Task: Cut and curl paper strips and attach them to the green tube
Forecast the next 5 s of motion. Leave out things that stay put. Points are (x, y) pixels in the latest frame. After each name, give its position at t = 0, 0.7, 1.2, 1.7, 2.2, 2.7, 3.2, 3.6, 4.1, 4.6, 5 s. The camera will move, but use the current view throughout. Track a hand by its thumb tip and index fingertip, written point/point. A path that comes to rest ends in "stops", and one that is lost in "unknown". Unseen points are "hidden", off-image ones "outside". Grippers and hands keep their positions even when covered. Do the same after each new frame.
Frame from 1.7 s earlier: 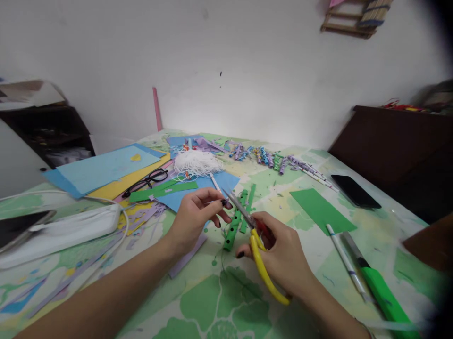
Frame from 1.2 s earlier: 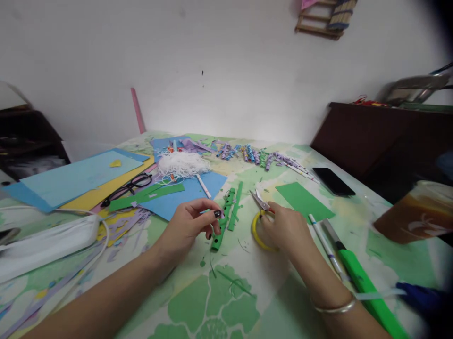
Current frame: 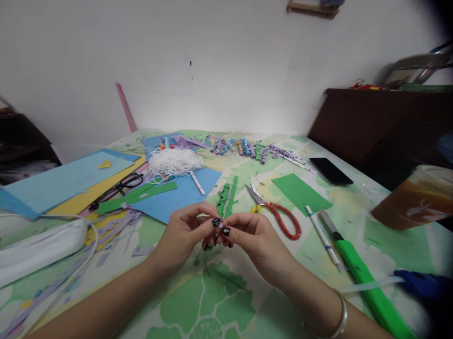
small purple paper piece: (222, 223) (224, 223) (223, 224) (222, 223) (224, 223) (244, 202) (252, 191) (251, 192) (252, 191) stops
left hand: (220, 219)/(218, 223) (224, 226)/(224, 223) (220, 230)/(231, 222) (221, 225)/(223, 224) (225, 225)/(225, 229) (207, 207)/(211, 204) (211, 206)/(211, 202) (218, 198)/(221, 197) (233, 194)/(227, 195) (234, 195)/(229, 197) (234, 197)/(232, 198)
right hand: (221, 233)/(218, 232) (227, 226)/(224, 232) (229, 228)/(221, 232) (225, 228)/(219, 232) (226, 221)/(225, 223) (247, 203)/(245, 203) (255, 193)/(255, 195) (255, 194)/(255, 197) (256, 195)/(256, 196) (257, 194)/(257, 195) (259, 191)/(258, 194)

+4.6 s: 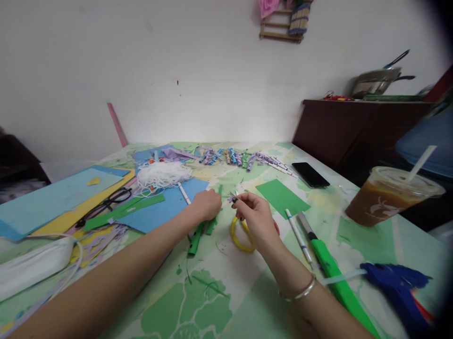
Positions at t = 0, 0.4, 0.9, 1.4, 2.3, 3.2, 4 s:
small purple paper piece: (231, 199) (232, 197) (238, 194) (237, 195) (209, 227) (195, 217) (206, 228)
left hand: (219, 204)/(216, 206) (219, 205)/(219, 206) (208, 201)/(212, 203) (209, 206)/(212, 206) (204, 231)/(207, 228) (196, 219)/(196, 216) (209, 225)/(210, 226)
right hand: (234, 202)/(235, 203) (235, 199)/(235, 202) (241, 195)/(242, 197) (240, 196)/(241, 196) (214, 226)/(213, 225) (257, 205)/(252, 205) (209, 223)/(209, 227)

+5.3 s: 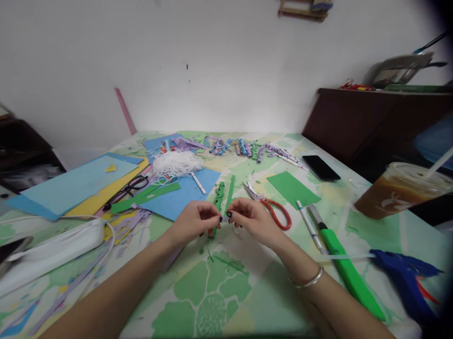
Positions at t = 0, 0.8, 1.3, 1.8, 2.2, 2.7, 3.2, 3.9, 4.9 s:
long green paper strip: (148, 197) (148, 197) (148, 197) (148, 197) (148, 197) (148, 197) (158, 193) (156, 206) (156, 218)
short green paper strip: (149, 190) (149, 190) (149, 190) (149, 190) (149, 190) (149, 190) hidden hidden (159, 185)
left hand: (222, 218)/(221, 221) (164, 233)/(162, 230) (183, 227)/(179, 227) (196, 213)/(198, 210) (143, 182)/(141, 181) (136, 190)/(140, 185) (156, 194)/(155, 193) (166, 193)/(159, 193) (159, 189)/(157, 189)
right hand: (230, 214)/(229, 214) (243, 206)/(239, 207) (241, 209)/(236, 209) (240, 211)/(235, 210) (250, 206)/(247, 207) (258, 212)/(254, 206) stops

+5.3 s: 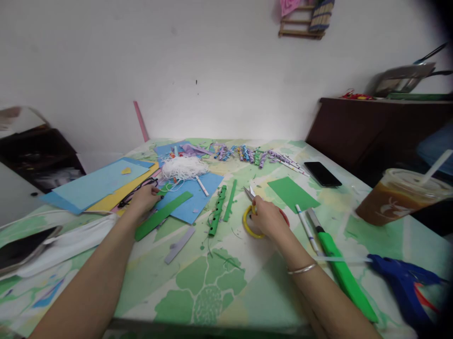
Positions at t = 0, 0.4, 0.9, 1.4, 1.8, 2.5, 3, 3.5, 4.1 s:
short green paper strip: (165, 188) (173, 176) (169, 182) (161, 184) (176, 183) (222, 193) (221, 196) stops
left hand: (162, 196)/(161, 193) (174, 182)/(172, 184) (169, 182)/(170, 176) (162, 183)/(165, 184) (177, 188)/(181, 181) (221, 216)/(227, 202) (224, 215)/(224, 213) (225, 213)/(222, 213) (226, 212)/(219, 213)
right hand: (257, 214)/(255, 207) (257, 213)/(255, 206) (256, 211)/(255, 207) (256, 212)/(260, 204) (255, 212)/(259, 205) (228, 214)/(223, 211) (229, 209)/(229, 210) (228, 209)/(229, 207) (227, 210)/(231, 210)

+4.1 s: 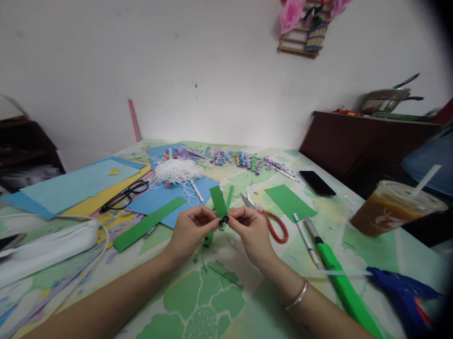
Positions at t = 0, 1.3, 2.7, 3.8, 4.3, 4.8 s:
scissors with yellow and red handles: (263, 214) (263, 214) (260, 216) (240, 230) (234, 233) (233, 231)
short green paper strip: (219, 203) (217, 210) (209, 191) (215, 189) stops
left hand: (223, 220)/(216, 221) (226, 226)/(216, 219) (209, 201)/(202, 200) (205, 201)/(199, 200) (208, 203)/(203, 204) (209, 204)/(203, 204)
right hand: (226, 218)/(230, 218) (230, 225)/(231, 219) (261, 224)/(265, 210) (227, 240)/(230, 231) (220, 246)/(224, 234) (218, 245)/(223, 232)

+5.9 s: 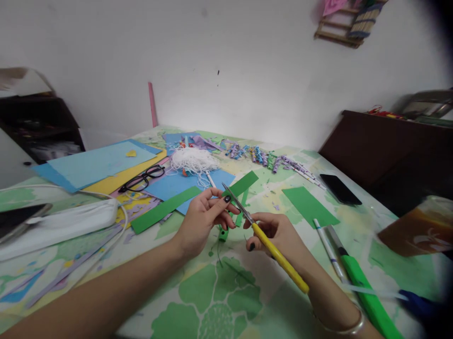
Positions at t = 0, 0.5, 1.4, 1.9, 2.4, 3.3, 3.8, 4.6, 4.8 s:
scissors with yellow and red handles: (258, 232) (257, 230) (263, 214) (248, 226) stops
left hand: (234, 199)/(224, 198) (232, 200)/(223, 198) (238, 209)/(226, 205) (233, 203)/(230, 200) (233, 202)/(230, 199) (222, 207)/(226, 203) (220, 208)/(225, 205) (232, 198)/(230, 197) (234, 201)/(232, 200)
right hand: (240, 246)/(248, 236) (242, 239)/(246, 232) (251, 220)/(255, 207) (240, 235)/(245, 218) (240, 233)/(246, 216) (244, 238)/(247, 218) (243, 239)/(247, 219) (244, 233)/(248, 216) (241, 235)/(246, 216)

